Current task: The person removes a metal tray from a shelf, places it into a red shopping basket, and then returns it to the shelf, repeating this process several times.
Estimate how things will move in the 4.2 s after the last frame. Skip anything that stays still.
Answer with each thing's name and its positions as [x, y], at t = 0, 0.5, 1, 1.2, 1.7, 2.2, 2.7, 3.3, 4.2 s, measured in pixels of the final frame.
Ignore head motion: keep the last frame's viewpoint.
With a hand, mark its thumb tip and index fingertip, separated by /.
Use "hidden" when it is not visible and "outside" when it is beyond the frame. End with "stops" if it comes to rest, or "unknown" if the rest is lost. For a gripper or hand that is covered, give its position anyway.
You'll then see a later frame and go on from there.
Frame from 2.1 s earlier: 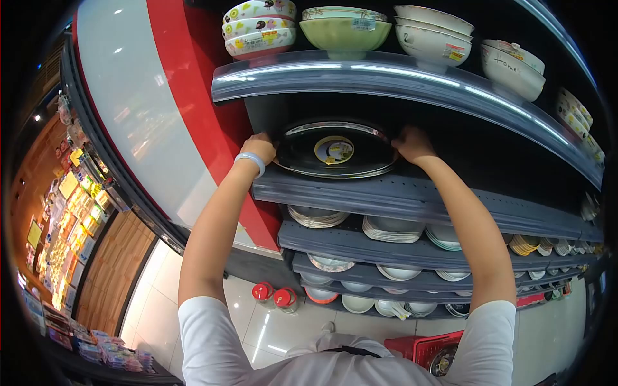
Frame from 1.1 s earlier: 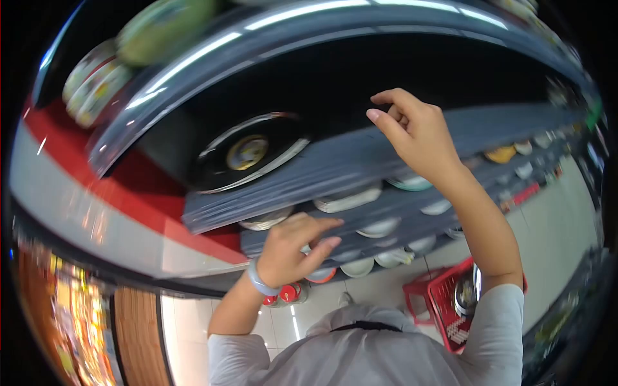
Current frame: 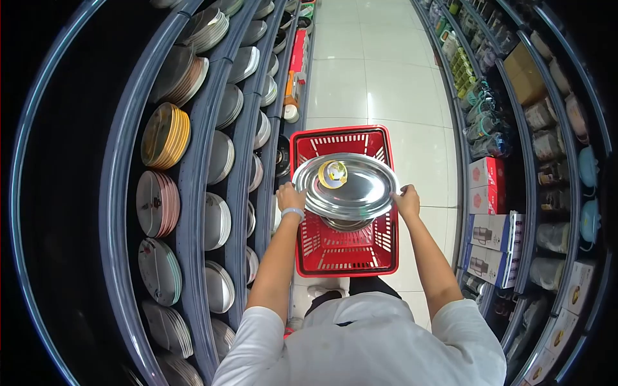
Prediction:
oval steel tray with sticker: [346, 186] [346, 186] [346, 187] [345, 188] [349, 190] [351, 189] [348, 190] [353, 213] [264, 271]
left hand: [304, 191]/[292, 186] [307, 189]/[292, 184] [308, 193]/[290, 186] [308, 194]/[290, 187] [310, 197]/[298, 191] [313, 193]/[298, 190] [314, 193]/[300, 189] [309, 221]/[303, 214] [215, 307]/[215, 309]
right hand: [393, 193]/[404, 191] [391, 195]/[402, 194] [392, 195]/[403, 194] [393, 194]/[402, 195] [398, 193]/[403, 195] [404, 185]/[406, 189] [401, 192]/[402, 196] [402, 200]/[403, 203] [326, 207]/[310, 187]

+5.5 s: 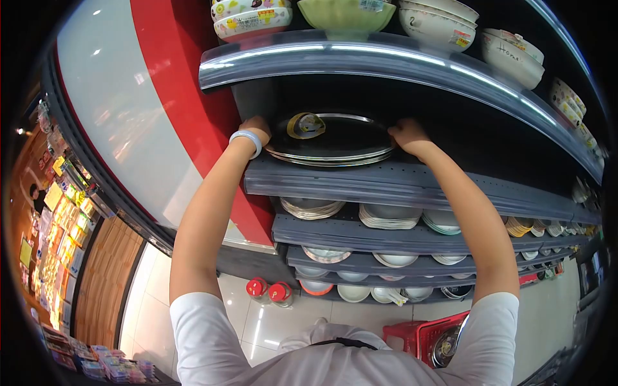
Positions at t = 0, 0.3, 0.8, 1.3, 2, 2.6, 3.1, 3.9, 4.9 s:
oval steel tray with sticker: [493, 332] [493, 332] [493, 332] [493, 332] [493, 332] [478, 346] [477, 346] [500, 322] [332, 130]
left hand: [263, 133]/[260, 131] [264, 131]/[262, 132] [267, 137]/[263, 134] [342, 231]/[350, 225] [459, 303]/[459, 303] [476, 315]/[474, 312] [471, 320]/[473, 311] [485, 291]/[484, 280] [264, 119]/[262, 120]
right hand: [390, 128]/[394, 132] [389, 128]/[395, 130] [390, 132]/[396, 134] [469, 171]/[468, 164] [502, 374]/[499, 374] [469, 376]/[468, 383] [468, 376]/[469, 381] [514, 355]/[516, 351] [398, 124]/[399, 132]

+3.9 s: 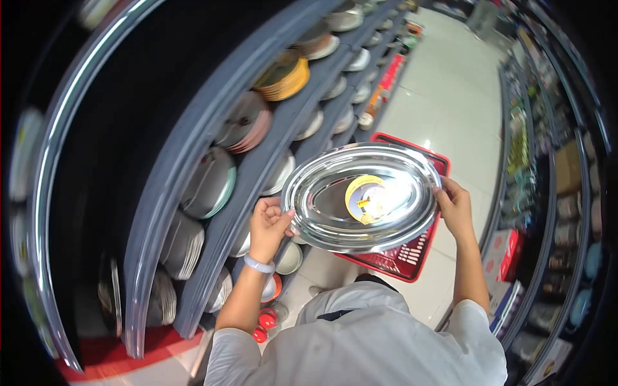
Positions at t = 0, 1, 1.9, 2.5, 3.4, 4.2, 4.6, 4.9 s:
oval steel tray with sticker: [361, 198] [101, 293] [109, 299] stops
oval steel tray with sticker: hidden [373, 207] [373, 207] [373, 207] [397, 192] [401, 198] [382, 197] [284, 200]
left hand: [293, 211]/[282, 200] [97, 324]/[98, 323] [96, 327]/[96, 325] [214, 293]/[215, 286] [372, 194]/[368, 194] [372, 203]/[366, 199] [340, 226]/[333, 211] [232, 268]/[223, 246]
right hand: [438, 190]/[437, 179] [93, 252]/[100, 250] [96, 259]/[102, 243] [314, 221]/[320, 206] [415, 218]/[415, 221] [427, 221]/[427, 220] [442, 226]/[442, 217] [397, 206]/[396, 186]

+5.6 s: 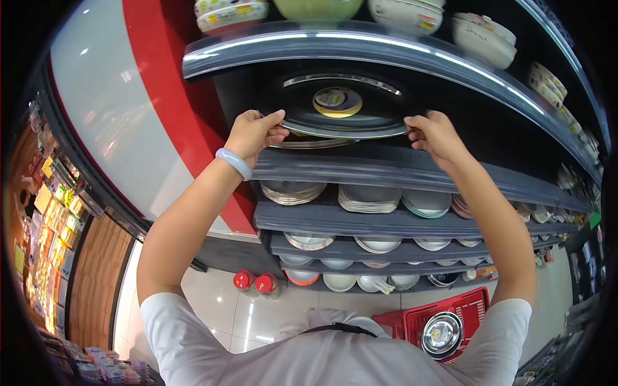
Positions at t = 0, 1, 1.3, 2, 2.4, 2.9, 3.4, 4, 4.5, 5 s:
oval steel tray with sticker: [340, 106] [305, 123] stops
round steel bowl with sticker: [441, 335] [441, 335] [441, 335] [441, 335] [448, 335] [431, 335] [436, 336] [467, 329] [484, 216] [420, 137]
left hand: [283, 110]/[275, 120] [255, 125]/[249, 132] [247, 156]/[242, 140] [408, 276]/[411, 273] [440, 317]/[440, 317] [437, 321]/[438, 315] [437, 321]/[437, 317] [466, 312]/[473, 299] [471, 211]/[466, 180] [391, 133]/[388, 138]
right hand: [408, 118]/[411, 121] [354, 125]/[363, 131] [368, 112]/[382, 110] [424, 331]/[427, 329] [448, 351]/[448, 354] [449, 350]/[449, 351] [455, 349]/[455, 350] [482, 347]/[484, 343] [520, 238]/[519, 229] [455, 142]/[453, 138]

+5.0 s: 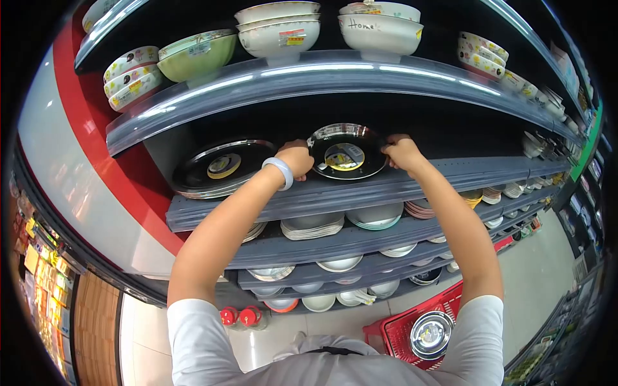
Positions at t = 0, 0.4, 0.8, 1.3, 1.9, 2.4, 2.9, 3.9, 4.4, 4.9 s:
round steel bowl with sticker: [347, 152] [339, 152] [342, 152] [338, 153] [336, 158] stops
round steel bowl with sticker: [433, 335] [433, 335] [433, 335] [433, 335] [433, 335] [433, 335] [435, 334] [455, 331] [475, 238] [357, 138]
left hand: [306, 159]/[306, 164] [301, 162]/[300, 168] [305, 156]/[303, 154] [310, 134]/[311, 134] [401, 223]/[414, 211] [440, 308]/[439, 307] [420, 329]/[416, 329] [437, 324]/[441, 314] [446, 245]/[442, 209] [317, 144]/[309, 138]
right hand: [382, 148]/[382, 144] [372, 148]/[374, 146] [374, 151]/[375, 154] [360, 170]/[366, 169] [462, 222]/[467, 211] [461, 344]/[463, 345] [448, 342]/[448, 341] [468, 347]/[468, 346] [507, 254]/[506, 243] [399, 132]/[401, 134]

